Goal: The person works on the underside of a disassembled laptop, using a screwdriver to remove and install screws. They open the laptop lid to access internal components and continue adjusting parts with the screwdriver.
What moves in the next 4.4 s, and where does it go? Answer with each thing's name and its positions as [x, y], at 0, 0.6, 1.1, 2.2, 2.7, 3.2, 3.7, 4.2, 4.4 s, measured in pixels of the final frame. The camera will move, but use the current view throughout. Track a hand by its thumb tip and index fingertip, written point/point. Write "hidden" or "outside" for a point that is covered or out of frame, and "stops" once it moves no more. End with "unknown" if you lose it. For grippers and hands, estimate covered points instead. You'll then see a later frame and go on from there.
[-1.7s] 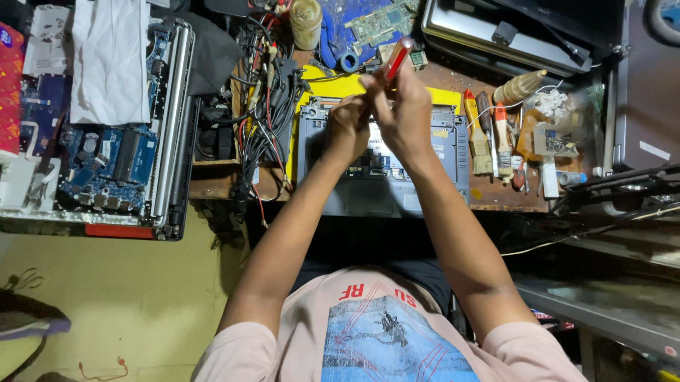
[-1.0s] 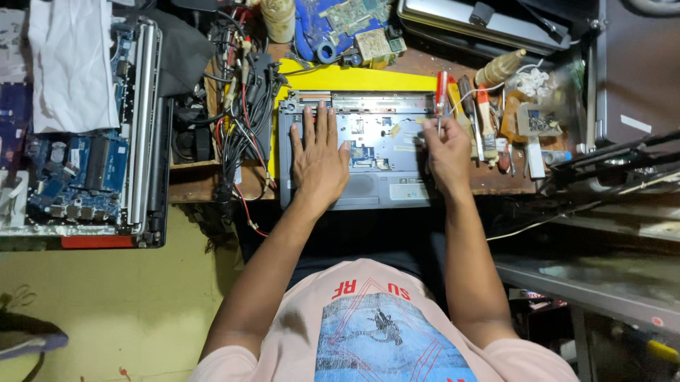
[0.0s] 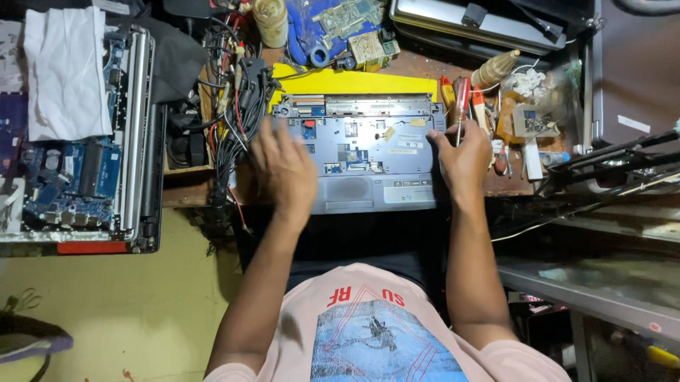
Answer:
red-handled screwdriver: [462, 108] [455, 107] [457, 108] [454, 117] [459, 130] [451, 132] [449, 134] [469, 102] [476, 104]
gray laptop base: [359, 154] [358, 162] [357, 161] [353, 164] [358, 164] stops
left hand: [293, 139]/[283, 116] [277, 152]/[273, 152] [280, 146]/[275, 151] [379, 163]/[364, 130] [379, 167]/[369, 133] [382, 235]/[385, 167] [357, 230]/[384, 183] [351, 231]/[378, 184] [352, 232]/[379, 185]
right hand: [433, 133]/[452, 133] [434, 134]/[449, 135] [433, 135]/[450, 137] [432, 146]/[447, 148] [454, 156]/[448, 147] [452, 154]/[455, 144] [454, 155]/[458, 147] [474, 114]/[459, 122] [462, 120]/[461, 122]

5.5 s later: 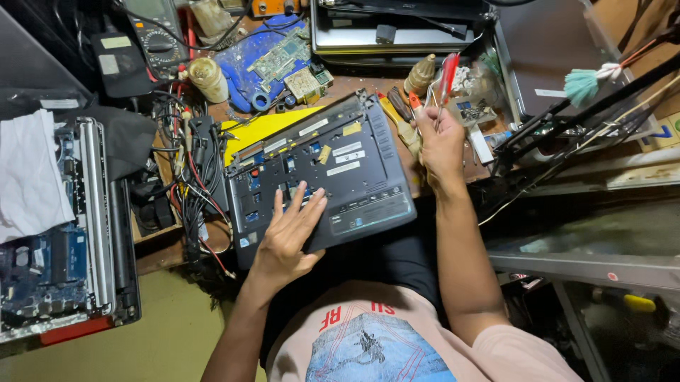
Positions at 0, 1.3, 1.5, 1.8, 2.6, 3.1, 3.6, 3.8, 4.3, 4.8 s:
red-handled screwdriver: [445, 91] [394, 135] [394, 131] [394, 139] stops
black Acer laptop screen: [409, 6] [409, 6] [409, 6] [409, 6] outside outside [272, 84] [250, 96] [229, 88] [283, 93]
left hand: [323, 245]/[327, 201] [330, 247]/[344, 206] [345, 246]/[343, 208] [358, 208]/[355, 185] [389, 207]/[377, 184] [338, 169]/[347, 162] [190, 147]/[198, 147] [186, 160]/[194, 159] [170, 149]/[185, 159] [196, 132]/[197, 151]
right hand: [418, 109]/[419, 115] [409, 160]/[400, 144] [406, 148]/[405, 141] [432, 44]/[424, 44] outside [404, 50]/[404, 62] [341, 152]/[339, 147] [377, 115]/[371, 110] [451, 116]/[441, 137] [533, 179]/[440, 118]

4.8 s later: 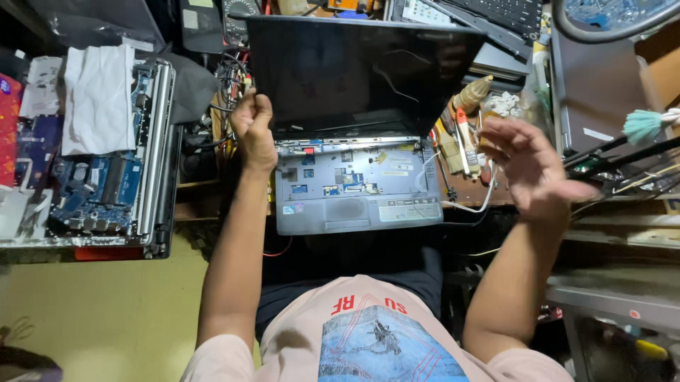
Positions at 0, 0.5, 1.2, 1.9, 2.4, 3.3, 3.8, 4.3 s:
red-handled screwdriver: [438, 154] [438, 154] [438, 154] [438, 154] [438, 154] [438, 154] [445, 164] [547, 97]
black Acer laptop screen: [358, 76] [362, 68] [361, 64] [368, 62] [366, 67] [362, 66] stops
left hand: [266, 96]/[263, 114] [272, 88]/[272, 103] [274, 86]/[278, 81] [279, 77]/[280, 90] [276, 89]/[285, 92] [267, 84]/[259, 70] [383, 181]/[393, 172] [390, 190]/[396, 185]
right hand: [594, 195]/[504, 128] [443, 108]/[446, 95] [430, 88]/[441, 78] [442, 75]/[443, 78] [439, 80]/[441, 82] [478, 107]/[469, 103] [450, 174]/[454, 179] [513, 137]/[515, 132]

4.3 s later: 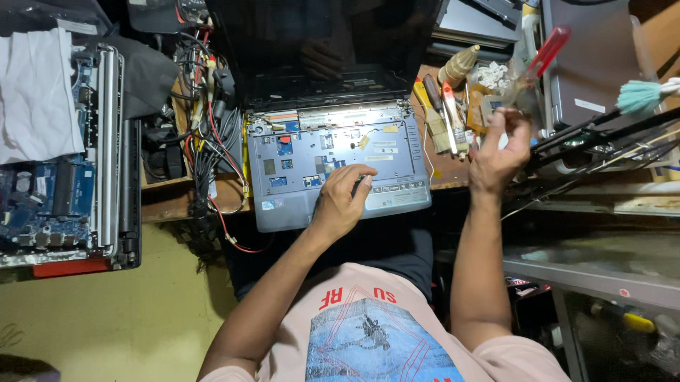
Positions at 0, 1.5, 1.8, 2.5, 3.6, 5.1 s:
red-handled screwdriver: [533, 70] [419, 130] [417, 129] [413, 128] [375, 118] [431, 58]
left hand: [369, 178]/[376, 173] [350, 150]/[350, 138] [351, 152]/[346, 139] [343, 149]/[344, 149] [283, 138]/[289, 140] [423, 85]/[420, 69]
right hand: [498, 115]/[499, 108] [381, 136]/[381, 133] [380, 135]/[379, 134] [377, 137]/[377, 136] [334, 123]/[334, 124] [411, 89]/[416, 98]

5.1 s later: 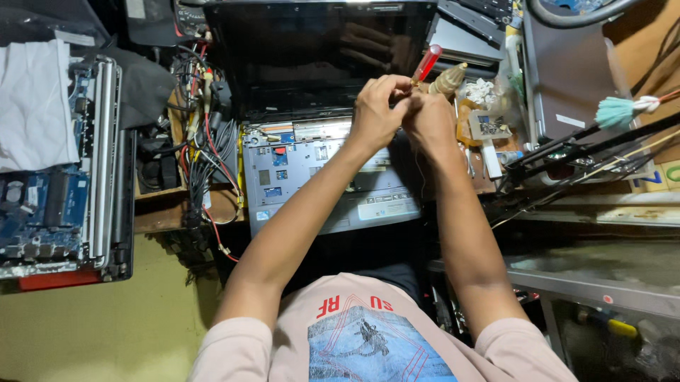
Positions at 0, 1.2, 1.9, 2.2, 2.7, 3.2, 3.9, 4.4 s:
red-handled screwdriver: [421, 74] [433, 63] [435, 59] [433, 67] [432, 70] [438, 69] [429, 58] [420, 63]
left hand: [413, 99]/[410, 85] [406, 92]/[419, 92] [400, 99]/[403, 102] [399, 102]/[413, 105] [403, 99]/[414, 106] [411, 96]/[416, 103] [393, 105]/[414, 100] [385, 111]/[404, 108]
right hand: [402, 103]/[407, 112] [411, 55]/[444, 67] [431, 61]/[432, 36] [408, 57]/[444, 66] [405, 58]/[441, 66] [413, 56]/[445, 71] [413, 55]/[415, 41] [403, 55]/[420, 66]

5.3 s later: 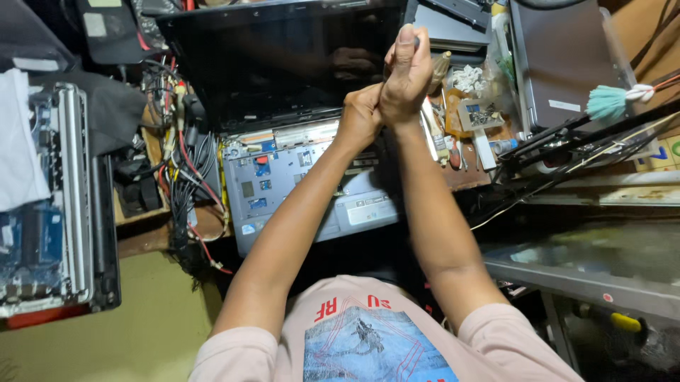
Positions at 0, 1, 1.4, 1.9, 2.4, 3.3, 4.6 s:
red-handled screwdriver: [410, 49] [393, 142] [391, 143] [389, 145] [389, 153] [333, 136] [242, 101]
left hand: [381, 102]/[378, 109] [336, 175]/[325, 164] [327, 174]/[325, 168] [322, 173]/[324, 173] [293, 165]/[298, 163] [248, 167]/[253, 164] [217, 178]/[196, 162]
right hand: [409, 34]/[396, 53] [357, 152]/[359, 148] [359, 151]/[361, 147] [358, 149]/[360, 149] [355, 149]/[356, 150] [292, 140]/[294, 140] [216, 128]/[219, 127]

